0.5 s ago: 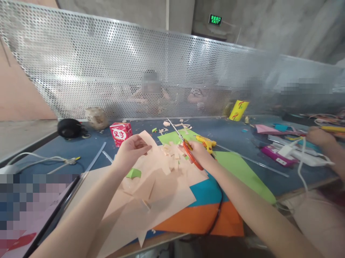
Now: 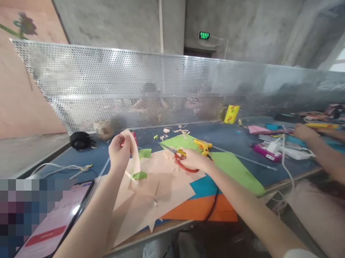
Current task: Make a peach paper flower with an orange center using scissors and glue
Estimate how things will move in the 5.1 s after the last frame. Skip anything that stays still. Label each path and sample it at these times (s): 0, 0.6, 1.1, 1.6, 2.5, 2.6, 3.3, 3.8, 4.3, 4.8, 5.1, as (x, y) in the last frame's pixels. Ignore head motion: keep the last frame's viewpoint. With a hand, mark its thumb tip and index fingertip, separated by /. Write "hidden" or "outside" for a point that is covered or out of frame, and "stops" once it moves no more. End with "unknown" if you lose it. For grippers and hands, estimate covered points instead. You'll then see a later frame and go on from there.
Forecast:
scissors with red and yellow handles: (181, 159) (163, 175) stops
peach paper strip: (147, 152) (140, 156) (150, 161) (164, 157) (181, 139) (184, 139) (171, 153) (173, 154) (177, 155) (176, 133) (176, 130)
peach paper flower with green leaves: (172, 158) (172, 158) (173, 152) (171, 136) (156, 135) (156, 136) (157, 144) (157, 144) (155, 145) (154, 136) (153, 134)
right hand: (174, 159)/(179, 160) (170, 154)/(170, 151) (176, 148)/(177, 145) (178, 132)/(182, 126) (184, 128)/(186, 129) (184, 127)/(187, 128) (169, 152)/(166, 150) (170, 150)/(168, 149) (173, 148)/(174, 146) (187, 128)/(191, 127) (189, 127)/(193, 126)

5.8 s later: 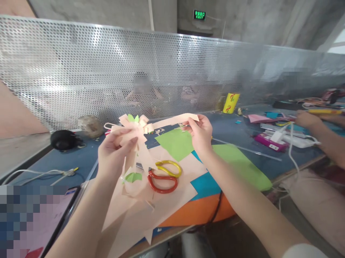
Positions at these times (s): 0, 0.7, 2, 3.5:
peach paper strip: (174, 120) (165, 131) (178, 138) (181, 130)
peach paper flower with green leaves: (134, 133) (127, 134) (156, 142) (156, 154)
left hand: (138, 138)/(130, 131) (135, 135)/(127, 132) (144, 140)/(142, 134) (154, 154)/(151, 147)
right hand: (190, 118)/(194, 118) (171, 131)/(174, 128) (164, 142)/(162, 142) (163, 147)/(163, 142)

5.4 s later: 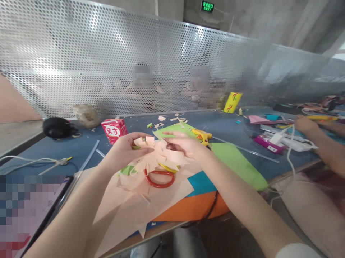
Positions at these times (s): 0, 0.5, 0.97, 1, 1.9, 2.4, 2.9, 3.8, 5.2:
peach paper strip: (171, 139) (163, 136) (164, 139) (164, 139) (160, 138) (161, 135) (160, 138) (160, 139) (166, 131)
peach paper flower with green leaves: (156, 153) (156, 156) (155, 153) (155, 153) (154, 152) (153, 151) (153, 153) (152, 153) (147, 175)
right hand: (164, 139)/(162, 132) (168, 140)/(163, 134) (165, 137)/(159, 137) (165, 137)/(159, 138) (160, 147)/(159, 146) (160, 140)/(158, 140) (163, 138)/(160, 136) (162, 138)/(158, 139) (170, 132)/(167, 122)

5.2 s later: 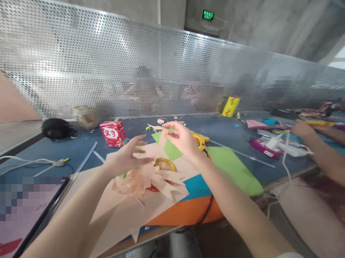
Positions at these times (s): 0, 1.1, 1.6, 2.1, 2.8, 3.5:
peach paper strip: (163, 135) (127, 131) (124, 131) (105, 127) (101, 134) (113, 137)
yellow hot glue gun: (201, 140) (197, 136) (201, 137) (192, 117) (164, 133) (165, 133)
left hand: (153, 156)/(147, 137) (141, 138)/(138, 140) (137, 135)/(133, 136) (130, 130)/(124, 128) (126, 129)/(117, 132) (131, 131)/(118, 130)
right hand: (167, 136)/(164, 126) (188, 141)/(194, 134) (199, 134)/(201, 135) (188, 125)/(187, 123) (163, 142)/(165, 145) (163, 143)/(167, 147)

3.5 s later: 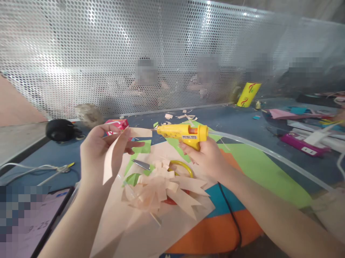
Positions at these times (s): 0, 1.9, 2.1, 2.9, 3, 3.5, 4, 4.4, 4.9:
peach paper strip: (116, 140) hidden hidden (124, 135) (130, 137) (135, 137) (163, 143) (162, 143) (201, 119)
yellow hot glue gun: (186, 134) (187, 134) (188, 133) (208, 125) (211, 128) (214, 136) (223, 136) stops
right hand: (179, 144)/(183, 148) (180, 144)/(185, 147) (181, 143)/(185, 146) (202, 122)/(200, 126) (205, 125)/(203, 127) (213, 126)/(214, 129) (173, 159)/(171, 158) (174, 163)/(174, 161) (206, 116)/(206, 117)

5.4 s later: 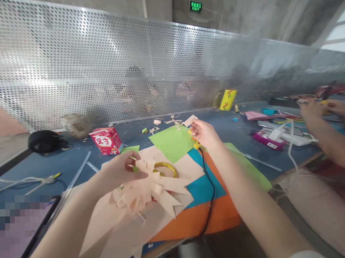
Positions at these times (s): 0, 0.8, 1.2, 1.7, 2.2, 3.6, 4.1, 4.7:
peach paper strip: (189, 122) (178, 118) (181, 120) (206, 132) (192, 151) (197, 141) (181, 133) (185, 129)
peach paper flower with green leaves: (144, 185) (148, 162) (150, 161) (146, 160) hidden (151, 160) (151, 161) (150, 163)
left hand: (147, 173)/(140, 162) (150, 161)/(147, 152) (148, 154)/(145, 148) (136, 167)/(142, 164) unknown
right hand: (192, 120)/(193, 121) (171, 133)/(173, 129) (169, 135)/(171, 135) (175, 146)/(177, 143) (171, 147)/(175, 143) (165, 146)/(167, 144) (165, 143)/(163, 145) (166, 145)/(163, 149)

